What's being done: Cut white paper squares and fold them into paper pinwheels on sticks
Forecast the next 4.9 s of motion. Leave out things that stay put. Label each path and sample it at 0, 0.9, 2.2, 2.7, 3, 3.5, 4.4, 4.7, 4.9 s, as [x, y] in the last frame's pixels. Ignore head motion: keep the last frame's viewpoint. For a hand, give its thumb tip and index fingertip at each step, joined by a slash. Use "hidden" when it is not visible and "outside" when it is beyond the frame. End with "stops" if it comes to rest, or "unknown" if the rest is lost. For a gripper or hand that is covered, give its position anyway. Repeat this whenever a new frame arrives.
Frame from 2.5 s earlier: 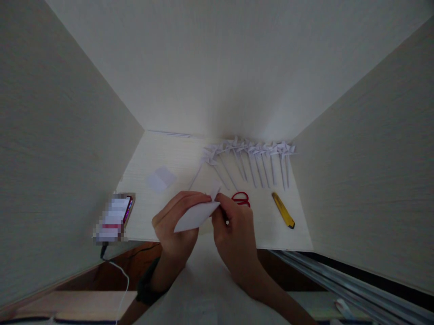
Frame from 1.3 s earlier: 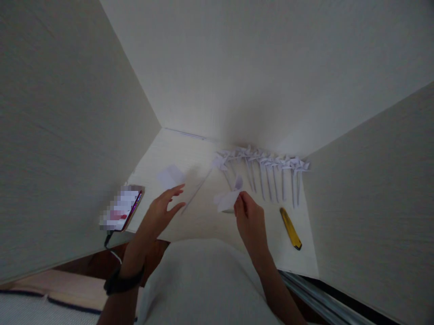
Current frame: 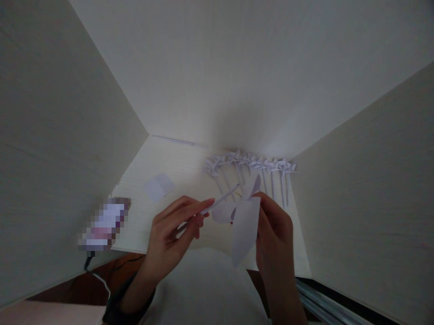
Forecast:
white paper pinwheel head: [242, 215] [237, 215] [207, 177] [211, 166] [210, 167] [210, 174] stops
rolled white paper stick: [209, 209] [214, 213] [199, 231] [218, 198] [220, 187] [228, 191] stops
rolled white paper stick: [189, 144] [189, 144] [189, 144] [189, 144] [189, 144] [189, 144] [188, 156] [186, 162] [179, 162]
rolled white paper stick: [171, 139] [171, 139] [171, 139] [171, 139] [171, 139] [171, 139] [173, 147] stops
left hand: [200, 216]/[213, 201] [191, 227]/[212, 213] [210, 197]/[212, 198] [210, 191]/[211, 190] [199, 191]/[198, 187] [193, 171]/[191, 168] [190, 160]/[191, 155] [173, 163]/[173, 158] [149, 181]/[150, 180]
right hand: [249, 200]/[244, 216] [247, 209]/[238, 214] [210, 228]/[209, 227] [211, 206]/[211, 204] [217, 194]/[218, 191] [236, 194]/[237, 193] [227, 200]/[228, 200] [162, 195]/[162, 187] [157, 197]/[157, 191]

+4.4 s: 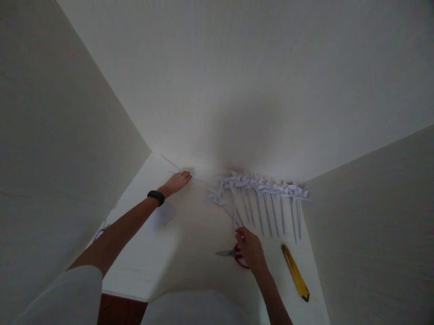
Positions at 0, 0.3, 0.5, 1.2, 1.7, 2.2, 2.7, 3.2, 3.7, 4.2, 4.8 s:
rolled white paper stick: [191, 178] [189, 186] [182, 186] stops
white paper square: [163, 214] [163, 214] [158, 218] [188, 232] [186, 259] [207, 266] [219, 273] [213, 299] [219, 320] [217, 293] [217, 286]
left hand: [193, 181]/[194, 175] [175, 186]/[175, 180] [146, 210]/[148, 207] [188, 239]/[189, 230] [163, 258]/[193, 248] [210, 288]/[206, 278] [210, 297]/[205, 287] [198, 293]/[195, 309] [204, 304]/[198, 320] [198, 289]/[195, 300] [197, 284]/[193, 294]
right hand: [232, 232]/[233, 231] [160, 225]/[161, 215] [154, 226]/[155, 218] [201, 223]/[199, 215] [203, 270]/[180, 255] [202, 279]/[205, 264] [207, 282]/[214, 265] [216, 284]/[219, 292] [232, 274]/[223, 282] [224, 289]/[229, 309] [232, 292]/[228, 309]

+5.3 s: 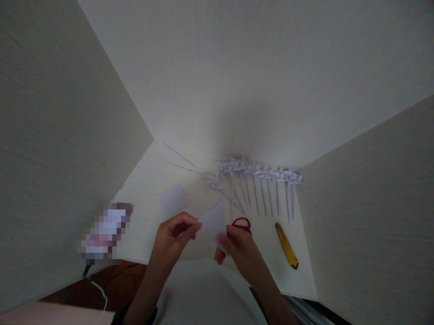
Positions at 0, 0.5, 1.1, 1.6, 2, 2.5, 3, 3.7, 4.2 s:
white paper square: [214, 226] [221, 244] [218, 258] [215, 239] [214, 242] [205, 250] [215, 254] [211, 270] [220, 295]
left hand: [204, 224]/[199, 232] [207, 229]/[206, 234] [197, 230]/[201, 227] [205, 233]/[202, 233] [209, 241]/[207, 235] [197, 247]/[193, 246] [210, 247]/[204, 249] [211, 263]/[202, 261] [213, 293]/[208, 291]
right hand: [219, 233]/[219, 247] [223, 232]/[214, 233] [233, 254]/[210, 251] [226, 235]/[224, 218] [226, 233]/[217, 236] [222, 243]/[213, 242] [238, 244]/[225, 242] [231, 256]/[221, 260] [237, 270]/[231, 281]

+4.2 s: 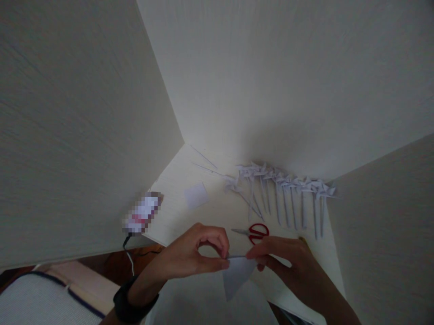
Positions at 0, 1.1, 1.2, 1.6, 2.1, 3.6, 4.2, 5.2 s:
white paper square: [237, 273] [249, 267] [249, 264] [259, 251] [243, 247] [256, 227] [251, 234] [234, 226]
left hand: [230, 269]/[226, 266] [241, 259]/[231, 246] [244, 253]/[239, 231] [252, 245]/[248, 229] [242, 240]/[233, 245] [256, 238]/[264, 211] [244, 220]/[257, 208] [227, 211]/[241, 208]
right hand: [254, 257]/[247, 264] [270, 264]/[265, 267] [270, 256]/[265, 257] [251, 255]/[252, 241] [249, 237]/[246, 247] [262, 231]/[262, 253] [250, 238]/[253, 240] [231, 240]/[235, 233]

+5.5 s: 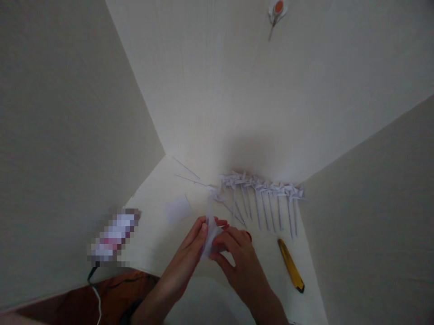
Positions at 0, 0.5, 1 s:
white paper square: [212, 238] [219, 232] [223, 235]
left hand: [208, 224]/[217, 218] [212, 216]/[226, 216] [228, 234]/[224, 225]
right hand: [211, 255]/[214, 252] [216, 250]/[216, 232] [231, 236]/[229, 236]

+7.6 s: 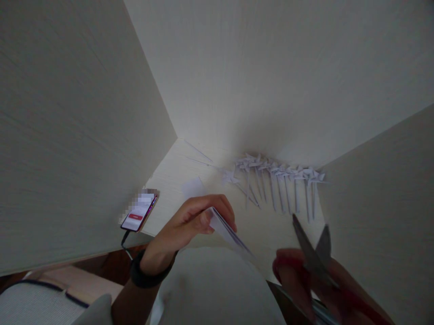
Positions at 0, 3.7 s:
white paper square: [227, 230] [222, 220]
left hand: [215, 214]/[233, 235] [223, 224]/[219, 226]

